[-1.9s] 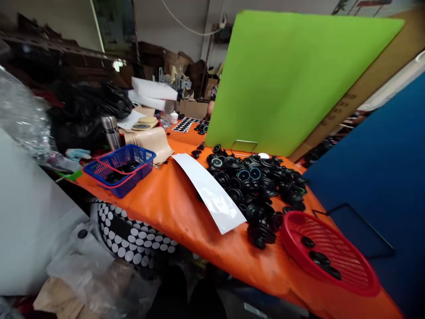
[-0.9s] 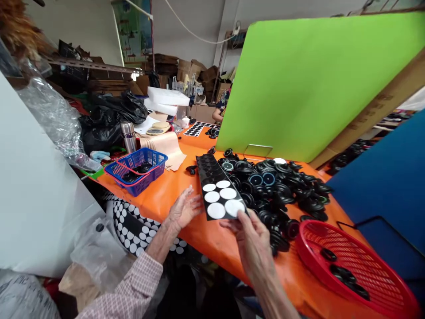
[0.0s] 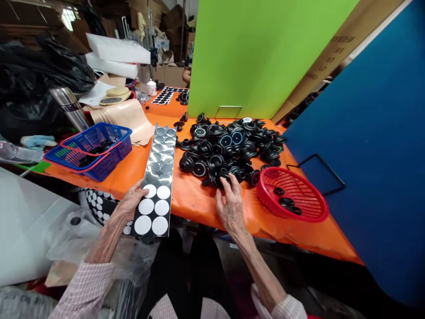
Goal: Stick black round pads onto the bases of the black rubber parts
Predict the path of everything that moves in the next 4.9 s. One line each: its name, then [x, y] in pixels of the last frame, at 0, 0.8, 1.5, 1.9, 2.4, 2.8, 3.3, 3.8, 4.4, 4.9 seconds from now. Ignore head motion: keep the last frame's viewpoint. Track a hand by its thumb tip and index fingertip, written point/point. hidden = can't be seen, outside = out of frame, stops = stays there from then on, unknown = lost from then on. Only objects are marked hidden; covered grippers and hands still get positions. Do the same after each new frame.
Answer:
long black pad sheet with white circles: [157, 180] [166, 183] [166, 195] [165, 190] [165, 190] [171, 188] stops
black round pad: hidden hidden hidden hidden [170, 213] [194, 206] [202, 214] [197, 168] [211, 196] [208, 234]
black rubber part with round base: [187, 164] [187, 164] [187, 164] [187, 164] [187, 164] [187, 164] [187, 164] [182, 166] [176, 198] [191, 226]
left hand: [153, 191]/[153, 180] [153, 217]/[148, 211] [154, 212]/[154, 208] [154, 208]/[155, 203] [158, 204]/[155, 210] [186, 189]/[183, 185] [199, 170]/[187, 159] [191, 170]/[183, 159] [178, 202]/[178, 190] [195, 234]/[192, 213]
right hand: [224, 192]/[224, 178] [193, 226]/[190, 224] [163, 215]/[159, 204] [157, 204]/[156, 201] [172, 217]/[163, 214] [201, 203]/[199, 208] [211, 216]/[207, 217] [196, 173]/[202, 158] [217, 199]/[217, 191] [217, 231]/[216, 235]

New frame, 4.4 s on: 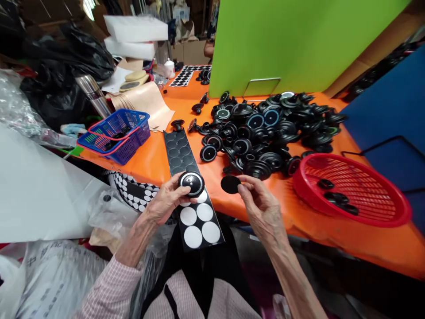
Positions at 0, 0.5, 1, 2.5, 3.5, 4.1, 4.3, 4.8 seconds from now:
long black pad sheet with white circles: [186, 174] [186, 174] [186, 174] [186, 174] [186, 174] [186, 174] [196, 181] [184, 196]
blue plastic basket with red handles: [115, 136] [115, 136] [115, 136] [115, 136] [115, 136] [128, 142] [133, 143] [134, 145]
black round pad: [230, 184] [225, 224] [209, 223] [199, 223] [139, 129] hidden hidden hidden
black rubber part with round base: [191, 184] [206, 213] [207, 221] [200, 221] [142, 130] hidden hidden hidden
left hand: [193, 189]/[193, 176] [210, 222]/[208, 200] [208, 234]/[207, 207] [200, 224]/[200, 211] [135, 129]/[136, 125] [139, 151]/[143, 144] [151, 166]/[152, 158] [183, 205]/[181, 200]
right hand: [238, 187]/[238, 179] [236, 222]/[235, 226] [222, 225]/[219, 231] [213, 226]/[210, 232] [158, 175]/[159, 181] [167, 182]/[162, 179] [214, 216]/[218, 214] [200, 235]/[201, 229]

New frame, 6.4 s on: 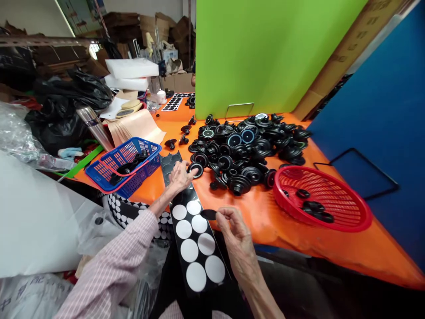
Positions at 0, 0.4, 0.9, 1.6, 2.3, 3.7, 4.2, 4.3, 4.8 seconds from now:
long black pad sheet with white circles: [189, 213] [189, 213] [189, 213] [189, 213] [189, 213] [189, 213] [177, 214] [175, 212] [174, 215]
black round pad: [209, 214] [211, 224] [202, 230] [197, 230] [194, 230] hidden hidden hidden hidden
black rubber part with round base: [195, 170] [194, 200] [196, 227] [197, 229] [196, 230] hidden hidden hidden hidden
left hand: [196, 172]/[190, 169] [194, 198]/[189, 190] [195, 235]/[195, 213] [196, 240]/[196, 216] [193, 232]/[193, 218] [161, 205]/[160, 208] [170, 212]/[173, 208] [170, 212]/[173, 206] [165, 210]/[162, 209]
right hand: [219, 212]/[217, 216] [219, 225]/[224, 211] [211, 228]/[211, 233] [207, 230]/[206, 234] [205, 231]/[205, 234] [195, 211]/[202, 211] [181, 220]/[179, 207] [174, 209]/[173, 199] [189, 198]/[185, 202]

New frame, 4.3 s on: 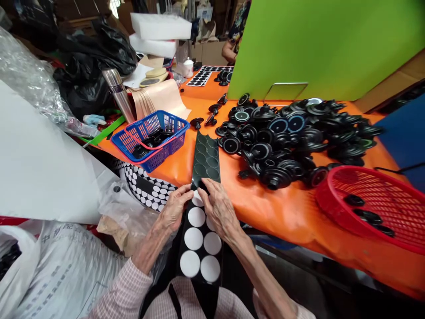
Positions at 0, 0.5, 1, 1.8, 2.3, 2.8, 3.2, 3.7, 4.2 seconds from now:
black round pad: hidden [220, 179] [253, 194] [259, 165] [258, 180] [233, 206] [227, 204] [223, 204] [219, 204]
black rubber part with round base: hidden hidden hidden [238, 182] [223, 187] [226, 203] [225, 204] [223, 205] [219, 204]
left hand: [199, 192]/[200, 186] [192, 189]/[188, 187] [246, 175]/[234, 182] [239, 179]/[241, 181] [224, 188]/[222, 176] [227, 208]/[227, 191] [226, 211]/[226, 193] [224, 211]/[224, 194] [219, 205]/[217, 192]
right hand: [203, 189]/[201, 179] [222, 181]/[215, 184] [258, 196]/[254, 202] [272, 166]/[266, 167] [267, 184]/[263, 176] [246, 206]/[245, 212] [240, 206]/[236, 209] [236, 206]/[233, 210] [231, 205]/[229, 210]

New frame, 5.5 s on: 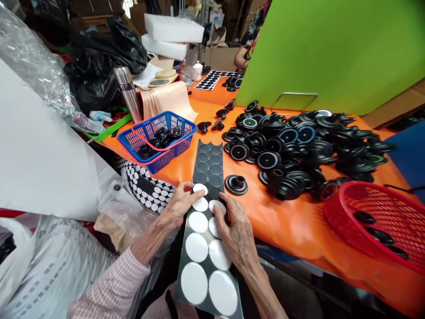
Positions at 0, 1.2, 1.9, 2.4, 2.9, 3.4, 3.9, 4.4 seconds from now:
long black pad sheet with white circles: [208, 208] [202, 198] [202, 191] stops
black round pad: hidden [227, 201] [262, 216] [252, 205] [232, 201] [230, 202] [227, 201] [220, 202]
black rubber part with round base: [236, 184] [236, 184] [242, 183] [229, 187] [227, 199] [227, 200] [225, 201] [218, 203]
left hand: [208, 190]/[195, 185] [204, 189]/[194, 191] [248, 181]/[248, 175] [235, 188]/[236, 181] [229, 207]/[236, 188] [228, 208]/[237, 190] [226, 207]/[235, 194] [226, 200]/[227, 192]
right hand: [217, 205]/[218, 193] [236, 207]/[226, 206] [276, 218]/[268, 221] [267, 205]/[262, 210] [246, 202]/[240, 206] [243, 201]/[238, 206] [240, 203]/[237, 207] [233, 203]/[236, 203]

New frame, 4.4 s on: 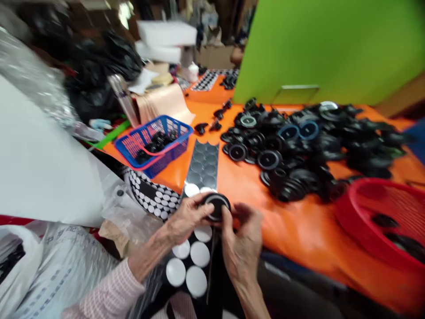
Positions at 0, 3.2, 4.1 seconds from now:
clear plastic bag of black sheets: hidden [131, 307] [134, 290]
right hand: [230, 208]/[234, 208] [178, 229]/[175, 228] [182, 215]/[185, 212]

